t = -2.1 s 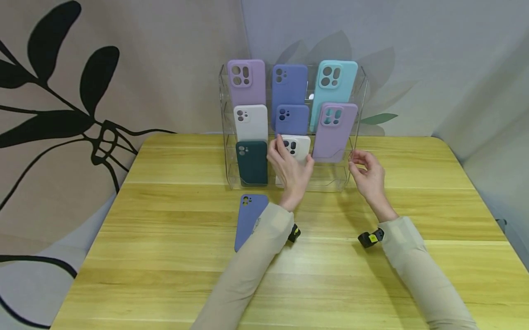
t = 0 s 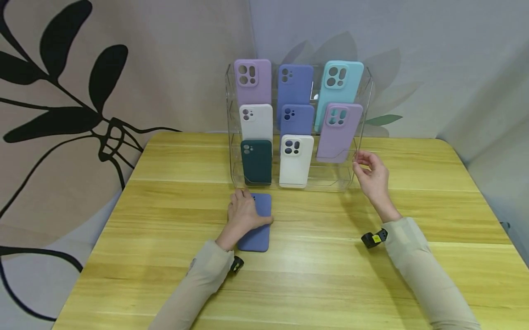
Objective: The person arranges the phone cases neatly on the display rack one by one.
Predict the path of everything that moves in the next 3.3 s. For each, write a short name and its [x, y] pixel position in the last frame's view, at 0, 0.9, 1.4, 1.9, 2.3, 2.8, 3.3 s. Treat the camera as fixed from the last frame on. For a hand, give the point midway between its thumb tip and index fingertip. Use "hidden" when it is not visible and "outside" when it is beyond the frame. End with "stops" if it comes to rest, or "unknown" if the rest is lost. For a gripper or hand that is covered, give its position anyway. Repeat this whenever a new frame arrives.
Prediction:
blue-violet phone case: [255, 222] [262, 220] [297, 210] [329, 182] [339, 155] [341, 156] [336, 164]
left hand: [255, 204] [263, 201] [296, 191] [323, 163] [332, 139] [337, 141] [334, 150]

